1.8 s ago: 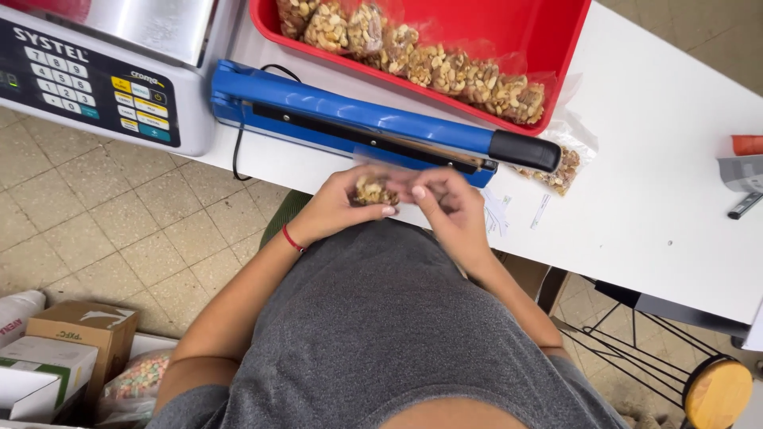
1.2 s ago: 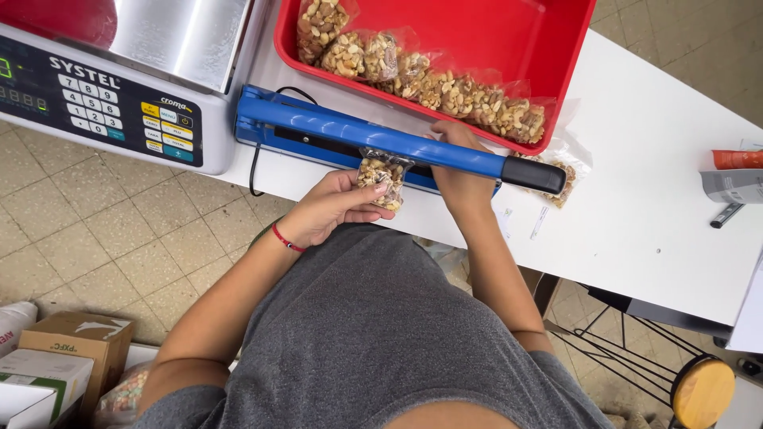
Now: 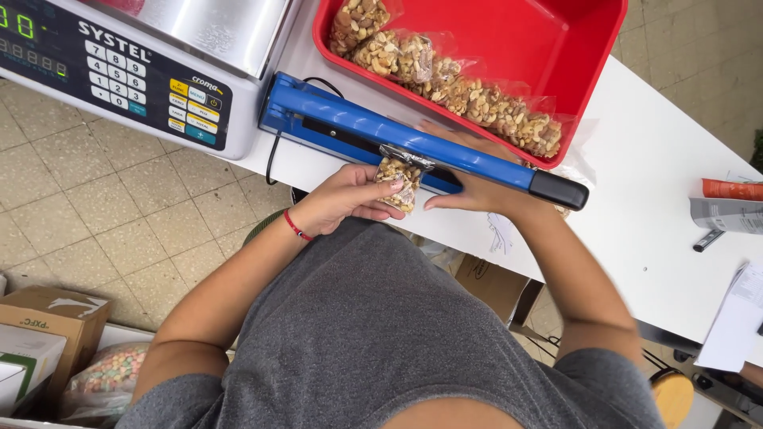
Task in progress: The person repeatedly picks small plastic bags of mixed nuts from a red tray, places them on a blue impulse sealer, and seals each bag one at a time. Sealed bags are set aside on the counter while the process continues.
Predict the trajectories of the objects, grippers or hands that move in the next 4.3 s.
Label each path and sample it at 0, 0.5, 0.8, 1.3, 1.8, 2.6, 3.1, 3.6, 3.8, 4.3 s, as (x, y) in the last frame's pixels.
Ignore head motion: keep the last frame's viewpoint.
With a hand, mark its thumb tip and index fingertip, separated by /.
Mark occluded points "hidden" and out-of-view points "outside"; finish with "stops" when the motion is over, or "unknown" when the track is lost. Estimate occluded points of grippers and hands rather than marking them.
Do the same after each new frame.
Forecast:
blue impulse sealer: (411, 142) (408, 140) (401, 144) (396, 144) (396, 143) (397, 144) stops
left hand: (404, 186)/(406, 190) (400, 180)/(402, 187) (403, 180)/(402, 188) (403, 176)/(402, 186) (404, 175)/(403, 184) (405, 175)/(404, 185) (402, 178)/(402, 186) (376, 140)/(400, 181) (372, 139)/(400, 179) (387, 160)/(398, 186)
right hand: (416, 202)/(417, 131) (557, 187)/(534, 167) (508, 172)/(497, 171) (503, 173)/(492, 174) (504, 172)/(492, 173) (506, 172)/(495, 173) (597, 167)/(537, 161) (411, 199)/(409, 149) (393, 195)/(378, 143) (437, 160)/(444, 125)

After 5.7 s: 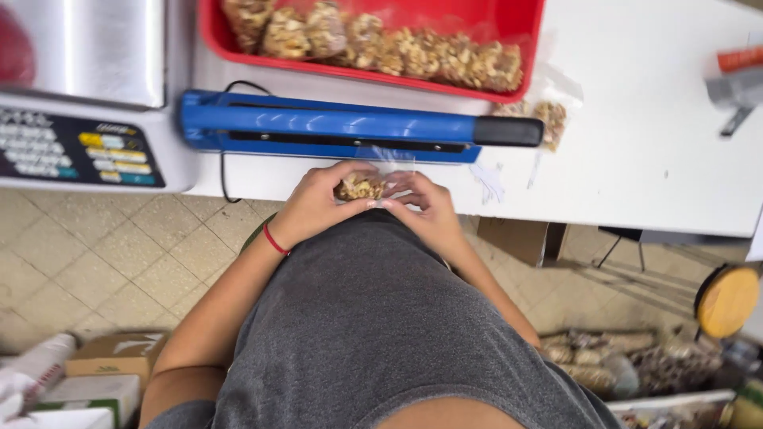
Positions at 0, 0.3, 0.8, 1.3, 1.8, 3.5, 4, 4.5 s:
small clear bag of mixed nuts: (361, 187) (387, 189) (431, 176) (419, 175) (517, 217) (576, 113) (568, 121) (557, 138)
small clear bag of mixed nuts: (247, 20) (247, 20) (247, 20) (247, 20) (247, 20) (247, 20) outside (314, 75)
left hand: (376, 206)/(377, 167) (404, 201)/(415, 176) (425, 171)/(436, 174) (413, 165)/(418, 164) (542, 232)/(543, 218) unknown
right hand: (384, 202)/(387, 176) (405, 189)/(403, 184) (481, 191)/(481, 185) (514, 157)/(515, 152) (466, 223)/(469, 192) (535, 103)/(536, 103) (570, 106)/(559, 107) (520, 240)/(507, 210)

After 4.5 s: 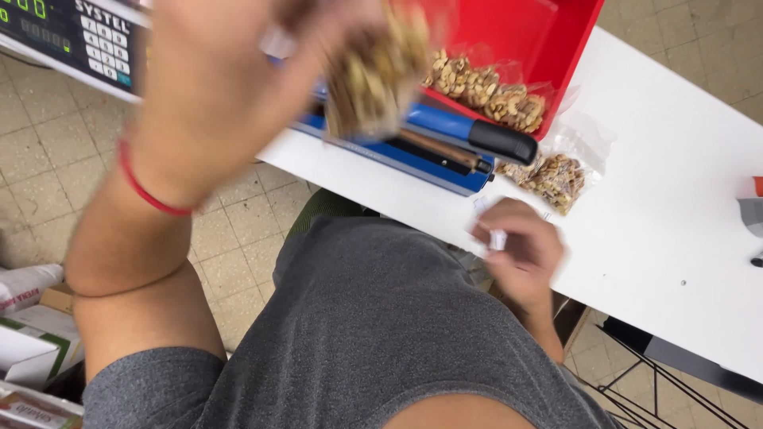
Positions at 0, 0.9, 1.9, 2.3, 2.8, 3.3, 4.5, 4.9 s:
small clear bag of mixed nuts: (353, 63) (410, 193) (406, 205) (405, 199) (407, 196) (408, 195) (418, 207) (415, 205)
right hand: (490, 250)/(486, 222) (411, 214)/(428, 181) (397, 216)/(410, 192) (420, 219)/(432, 195) (426, 200)/(426, 195) (423, 200)/(423, 196) (436, 204)/(435, 199) (430, 206)/(429, 201)

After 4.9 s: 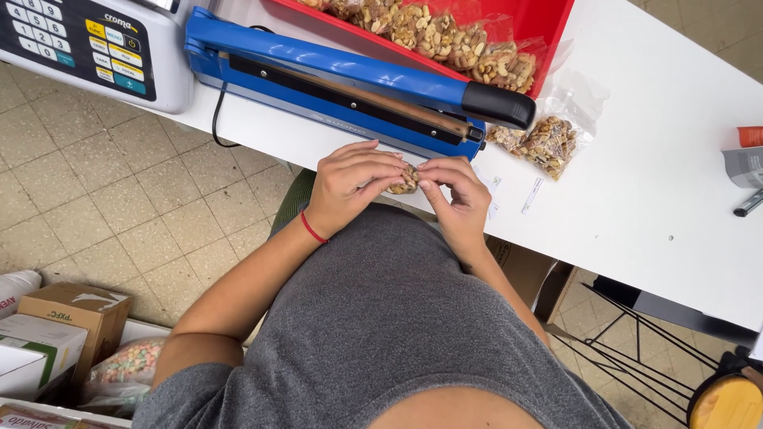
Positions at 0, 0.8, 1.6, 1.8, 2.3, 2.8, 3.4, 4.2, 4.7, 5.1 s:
left hand: (404, 178)/(407, 175) (416, 202)/(419, 155) (412, 190)/(416, 182) (407, 183)/(409, 179) (418, 203)/(414, 147) (410, 192)/(415, 152) (418, 199)/(420, 158) (420, 201)/(419, 146) (413, 197)/(415, 156) (410, 197)/(416, 156)
right hand: (420, 178)/(418, 173) (415, 182)/(413, 180) (419, 179)/(418, 176) (427, 177)/(423, 175) (421, 175)/(422, 166) (412, 182)/(417, 179) (418, 175)/(423, 175) (419, 173)/(424, 169) (404, 188)/(405, 168) (407, 189)/(408, 175)

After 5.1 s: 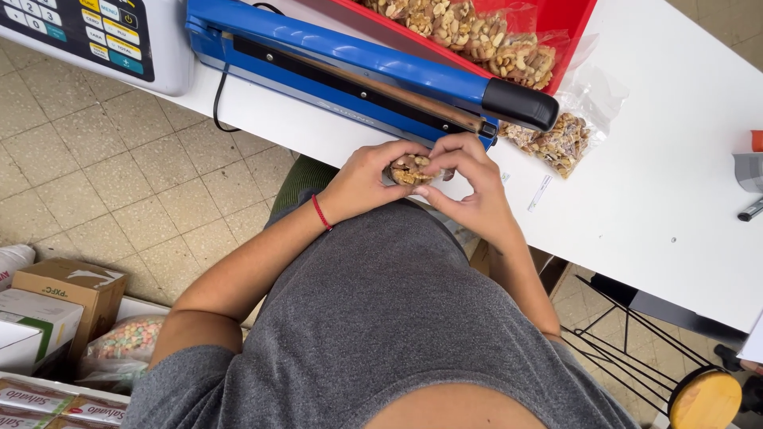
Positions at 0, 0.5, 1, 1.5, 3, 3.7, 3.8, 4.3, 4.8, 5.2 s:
small clear bag of mixed nuts: (412, 169) (408, 169) (413, 161) (416, 167) (370, 163) (347, 120) (348, 100) (352, 121) (348, 121) (345, 122)
left hand: (420, 192)/(428, 150) (419, 197)/(428, 146) (418, 172)/(425, 139) (425, 168)/(440, 147) (379, 206)/(396, 141) (333, 176)/(328, 122) (348, 183)/(366, 139) (363, 159)/(375, 100) (354, 164)/(366, 88) (348, 168)/(365, 88)
right hand: (419, 184)/(421, 171) (415, 174)/(422, 172) (432, 162)/(438, 153) (437, 165)/(438, 155) (386, 154)/(383, 149) (377, 71)/(385, 62) (377, 71)/(386, 63) (377, 67)/(384, 76) (387, 72)/(389, 75) (379, 80)/(377, 57)

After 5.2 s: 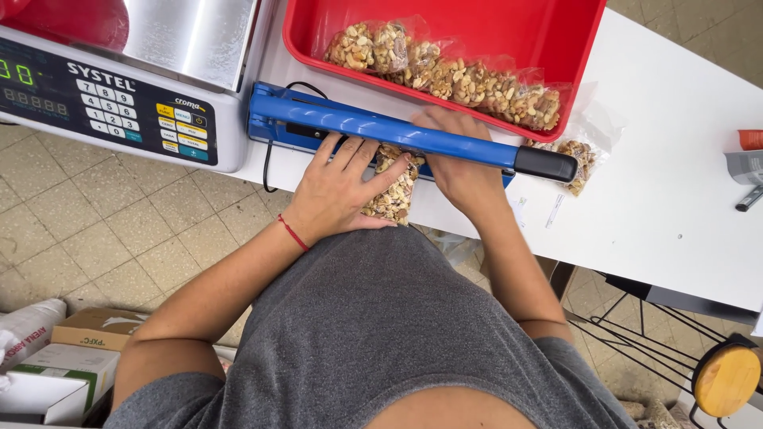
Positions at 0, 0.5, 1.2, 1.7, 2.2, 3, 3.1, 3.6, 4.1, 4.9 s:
blue impulse sealer: (398, 133) (398, 133) (398, 133) (398, 133) (398, 133) (398, 133) (398, 133) (379, 139) (375, 134) (374, 134)
left hand: (395, 222)/(410, 159) (380, 224)/(366, 174) (401, 185)/(396, 183) (398, 176)/(393, 184) (394, 175)/(388, 186) (395, 180)/(394, 185) (393, 183)/(400, 182) (394, 175)/(391, 182) stops
right hand: (419, 149)/(415, 129) (407, 211)/(398, 143) (409, 188)/(393, 137) (411, 191)/(394, 142) (399, 194)/(408, 141) (575, 142)/(536, 133) (618, 159)/(563, 128) (484, 165)/(472, 142) (480, 172)/(469, 142) (479, 172)/(468, 140)

